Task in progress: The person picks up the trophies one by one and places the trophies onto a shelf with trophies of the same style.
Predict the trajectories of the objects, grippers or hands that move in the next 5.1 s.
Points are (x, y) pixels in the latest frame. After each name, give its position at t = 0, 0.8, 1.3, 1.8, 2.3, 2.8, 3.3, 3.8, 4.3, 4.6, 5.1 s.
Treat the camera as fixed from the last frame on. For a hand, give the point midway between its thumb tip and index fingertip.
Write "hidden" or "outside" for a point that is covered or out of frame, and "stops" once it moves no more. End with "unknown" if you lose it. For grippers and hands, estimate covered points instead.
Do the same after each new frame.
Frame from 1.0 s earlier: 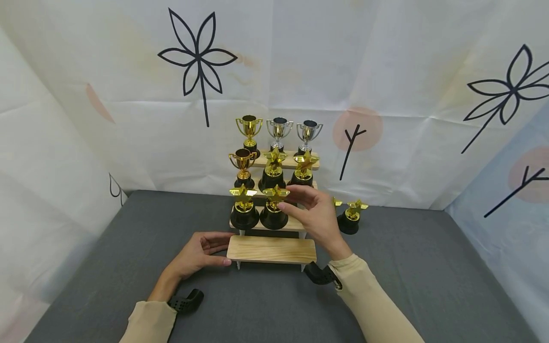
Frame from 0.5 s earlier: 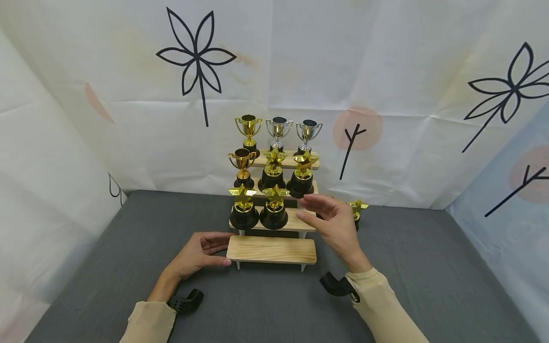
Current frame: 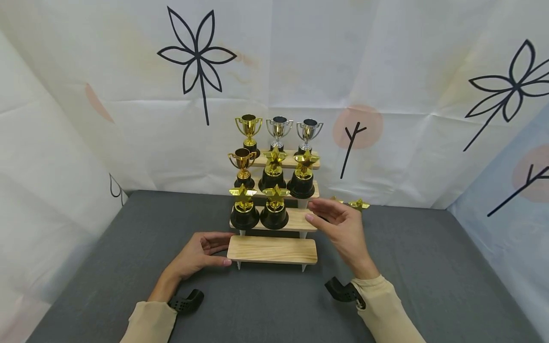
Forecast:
gold star trophy with black base: (357, 207) (357, 207) (357, 207) (351, 217) (352, 218) (356, 219) (357, 209) (334, 212) (312, 211) (308, 210) (305, 210)
right hand: (309, 210) (350, 199) (372, 199) (363, 206) (360, 208) (365, 206) (369, 198) (346, 200) (320, 199) (316, 198) (311, 198)

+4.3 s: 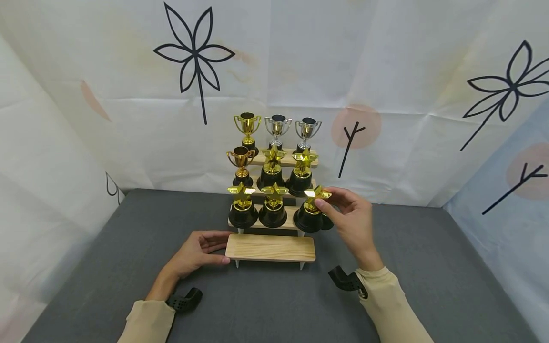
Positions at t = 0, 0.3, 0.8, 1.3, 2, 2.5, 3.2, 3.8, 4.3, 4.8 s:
gold star trophy with black base: (327, 221) (327, 221) (327, 221) (327, 221) (327, 221) (327, 221) (329, 215) (346, 226) (334, 251) (284, 263)
right hand: (319, 197) (314, 196) (310, 197) (313, 198) (338, 196) (338, 199) (328, 202) (349, 210) (339, 227) (287, 238)

